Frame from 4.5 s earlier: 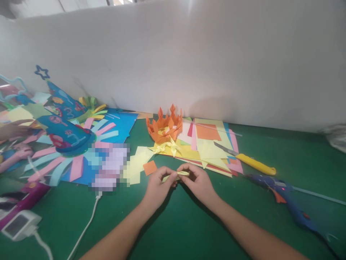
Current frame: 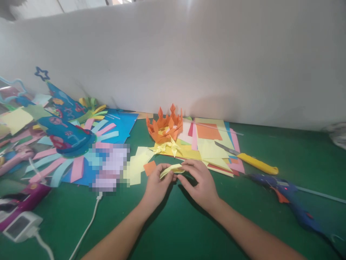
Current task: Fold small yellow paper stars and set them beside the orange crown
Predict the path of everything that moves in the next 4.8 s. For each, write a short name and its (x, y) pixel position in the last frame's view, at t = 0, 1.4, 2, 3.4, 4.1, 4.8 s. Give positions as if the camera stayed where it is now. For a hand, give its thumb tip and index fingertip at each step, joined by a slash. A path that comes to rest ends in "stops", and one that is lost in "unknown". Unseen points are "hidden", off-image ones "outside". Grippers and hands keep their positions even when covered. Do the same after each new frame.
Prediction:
small yellow folded paper star: (173, 170) (174, 171) (173, 177) (172, 175) (174, 176) (175, 174)
left hand: (175, 170)/(172, 169) (177, 169)/(174, 168) (179, 176)/(175, 172) (177, 174)/(174, 176) (181, 176)/(177, 175) (179, 173)/(176, 177)
right hand: (180, 175)/(179, 169) (182, 174)/(184, 163) (181, 178)/(178, 171) (182, 180)/(176, 183) (184, 174)/(184, 174) (180, 175)/(184, 167)

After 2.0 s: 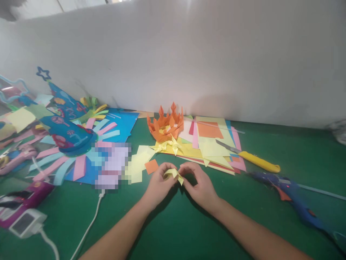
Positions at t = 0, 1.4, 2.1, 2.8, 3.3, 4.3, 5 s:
right hand: (182, 176)/(180, 169) (184, 178)/(177, 180) (185, 172)/(186, 172) (181, 173)/(185, 165) (183, 169)/(185, 168) (182, 173)/(180, 175) (185, 169)/(190, 170)

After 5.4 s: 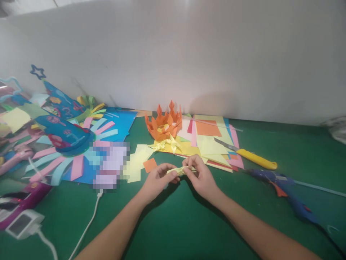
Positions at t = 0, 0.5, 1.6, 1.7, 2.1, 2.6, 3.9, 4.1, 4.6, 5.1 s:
small yellow folded paper star: (178, 171) (179, 171) (175, 166) (175, 166) (174, 166) (175, 167) (175, 164) (176, 161) (178, 162) (179, 163)
left hand: (179, 170)/(178, 171) (178, 172)/(176, 175) (178, 170)/(174, 166) (178, 170)/(174, 166) (176, 170)/(173, 167) (175, 170)/(172, 166) (172, 167)/(172, 169) (172, 166)/(176, 168) (179, 175)/(185, 167) (177, 176)/(183, 177)
right hand: (185, 166)/(191, 169) (182, 169)/(184, 167) (182, 167)/(181, 165) (181, 167)/(182, 167) (181, 169)/(181, 170) (178, 171)/(177, 173) (179, 172)/(175, 169) (180, 171)/(177, 167) (182, 167)/(184, 164) (184, 165)/(184, 164)

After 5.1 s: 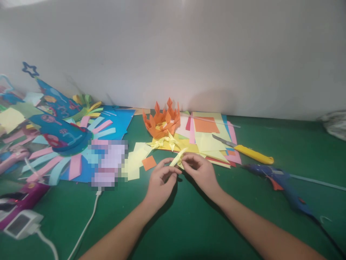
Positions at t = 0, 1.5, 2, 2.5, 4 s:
small yellow folded paper star: (178, 160) (174, 169) (174, 170) (174, 170) (176, 173)
left hand: (176, 172)/(181, 174) (171, 168)/(173, 169) (173, 171)/(175, 168) (169, 172)/(174, 170) (171, 173)/(170, 176)
right hand: (183, 162)/(182, 161) (181, 168)/(178, 169) (180, 169)/(178, 172) (180, 170)/(177, 171) (177, 168)/(175, 171)

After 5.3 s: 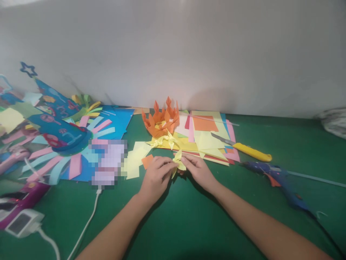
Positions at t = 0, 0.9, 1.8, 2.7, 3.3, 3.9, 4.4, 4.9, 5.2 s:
small yellow folded paper star: (178, 163) (175, 167) (175, 169) (174, 167) (173, 166) (174, 166) (174, 166) (173, 167) (173, 169)
left hand: (173, 168)/(180, 166) (172, 171)/(174, 172) (171, 169)/(174, 171) (175, 169)/(176, 172) (174, 169)/(174, 173) (174, 170)/(176, 173) (174, 170)/(176, 175) (171, 169)/(173, 172) (171, 170)/(175, 170)
right hand: (180, 158)/(174, 161) (178, 162)/(173, 152) (174, 171)/(176, 168) (177, 166)/(179, 165) (175, 166)/(181, 164) (174, 166)/(175, 163) (174, 167)/(176, 167) (175, 169)/(173, 167) (175, 169)/(175, 169)

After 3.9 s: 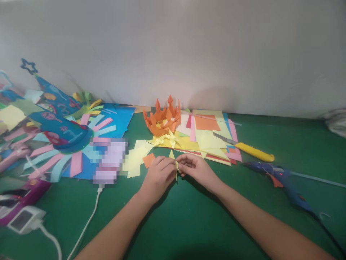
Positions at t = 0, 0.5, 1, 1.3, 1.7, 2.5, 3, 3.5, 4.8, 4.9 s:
left hand: (176, 169)/(177, 172) (176, 169)/(178, 174) (172, 169)/(175, 171) (172, 169)/(177, 169) (172, 169)/(175, 172) (172, 170)/(175, 173) (170, 168)/(174, 170) (171, 168)/(172, 168) stops
right hand: (176, 165)/(177, 163) (176, 167)/(177, 166) (177, 168)/(174, 166) (177, 168)/(177, 168) (177, 167)/(176, 163) (177, 166)/(177, 170) (178, 166)/(174, 166) (178, 166)/(174, 166) (179, 165)/(177, 164) (179, 164)/(177, 165)

